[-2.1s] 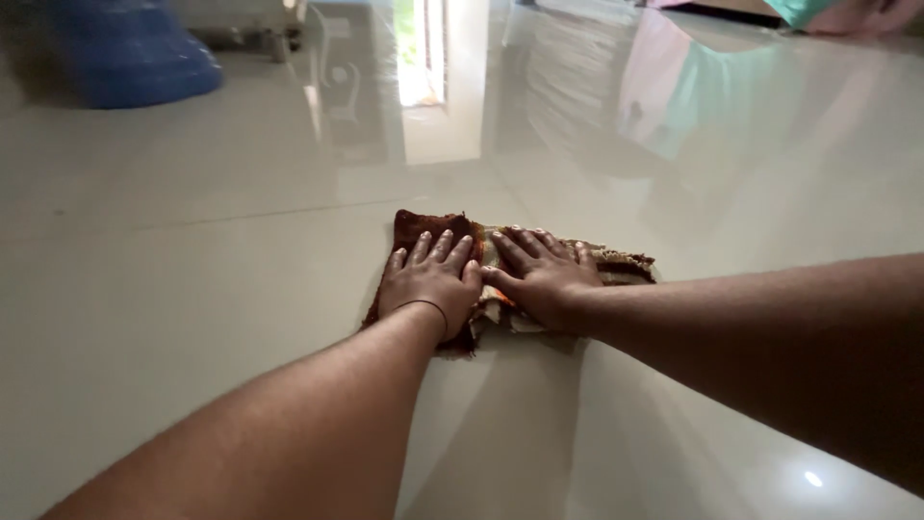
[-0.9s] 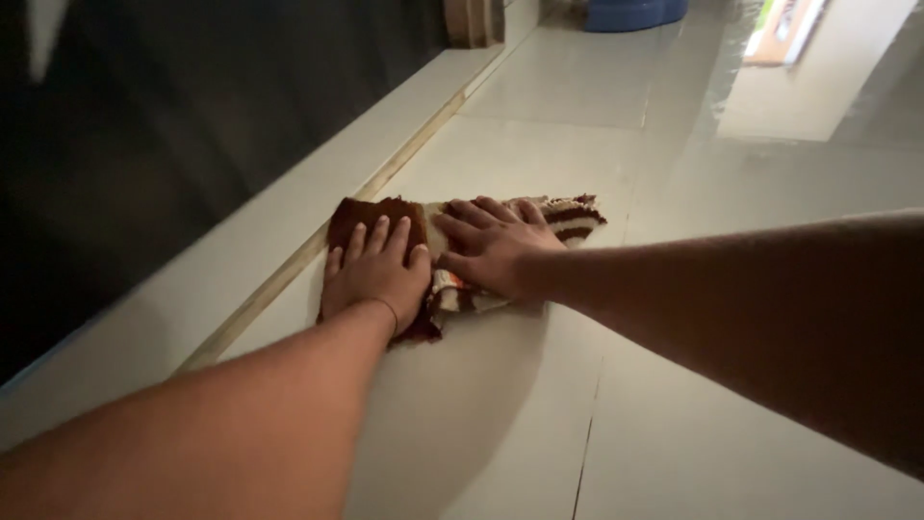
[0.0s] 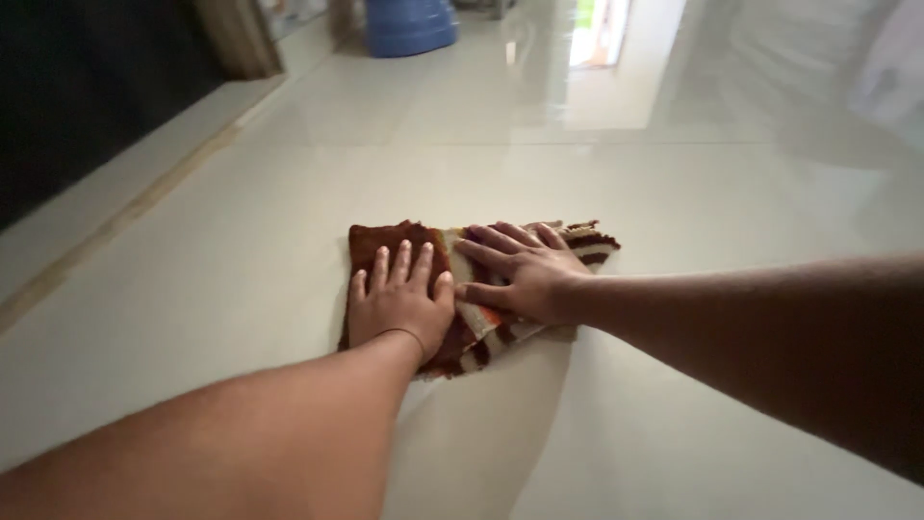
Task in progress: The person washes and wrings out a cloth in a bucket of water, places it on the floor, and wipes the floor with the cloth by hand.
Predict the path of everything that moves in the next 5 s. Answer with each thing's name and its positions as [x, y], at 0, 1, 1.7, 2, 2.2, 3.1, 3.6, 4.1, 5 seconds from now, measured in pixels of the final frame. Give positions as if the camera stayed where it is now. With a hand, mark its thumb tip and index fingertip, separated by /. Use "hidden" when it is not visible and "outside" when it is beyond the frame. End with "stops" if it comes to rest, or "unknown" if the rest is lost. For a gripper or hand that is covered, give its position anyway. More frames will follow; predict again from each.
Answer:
brown striped cloth: [459, 293] [677, 301] [490, 308] [291, 341] [162, 398] outside [444, 414] [649, 338] outside
left hand: [445, 279]/[424, 243] [662, 286]/[632, 250] [474, 298]/[459, 262] [270, 329]/[252, 290] [141, 393]/[119, 349] [254, 507]/[237, 429] [432, 402]/[407, 340] [640, 323]/[604, 270] outside
right hand: [462, 295]/[461, 241] [683, 306]/[674, 248] [491, 312]/[500, 256] [276, 348]/[297, 288] [135, 418]/[167, 340] outside/[275, 449] [448, 432]/[452, 342] [667, 342]/[650, 271] outside

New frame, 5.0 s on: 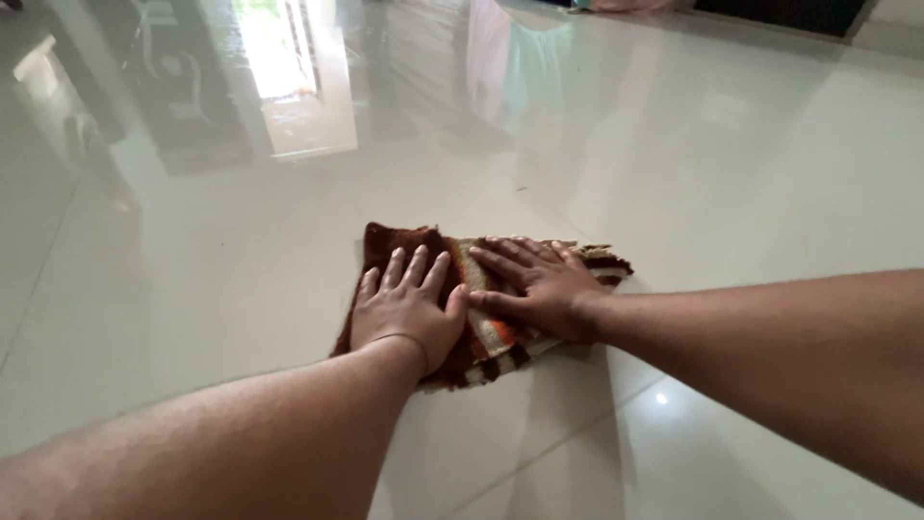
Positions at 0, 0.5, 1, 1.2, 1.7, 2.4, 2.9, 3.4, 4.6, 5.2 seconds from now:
brown striped cloth: [469, 303] [425, 331] [66, 440] outside outside outside [409, 399] [659, 395] outside outside
left hand: [462, 288]/[439, 247] [409, 318]/[398, 272] [27, 436]/[31, 365] outside outside outside [395, 383]/[373, 321] [651, 384]/[624, 328] outside outside
right hand: [474, 303]/[472, 247] [424, 332]/[444, 269] [46, 461]/[115, 351] outside outside outside [411, 408]/[419, 318] [664, 404]/[661, 323] outside outside

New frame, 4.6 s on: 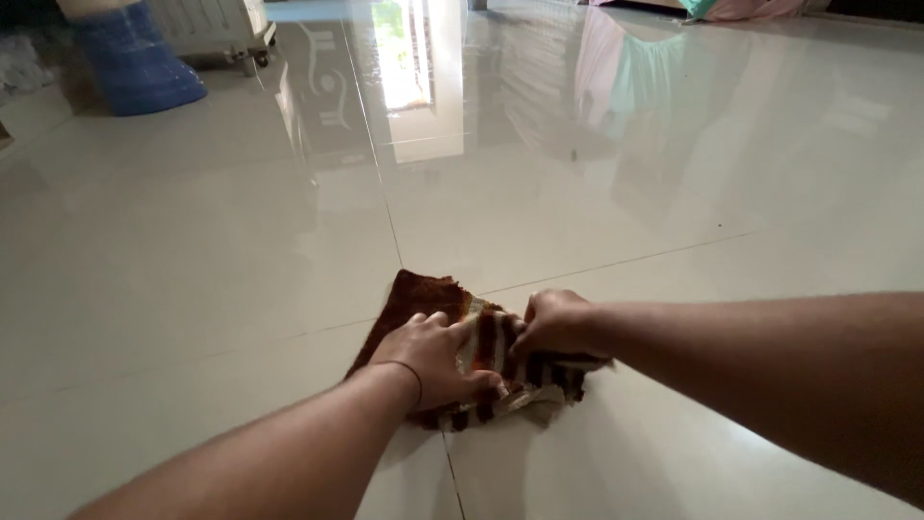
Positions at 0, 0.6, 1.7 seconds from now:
brown striped cloth: [479, 351] [464, 338] [329, 419]
left hand: [492, 381]/[464, 333] [466, 342]/[458, 330] [315, 410]/[309, 412]
right hand: [509, 359]/[531, 325] [500, 307]/[495, 303] [319, 357]/[302, 333]

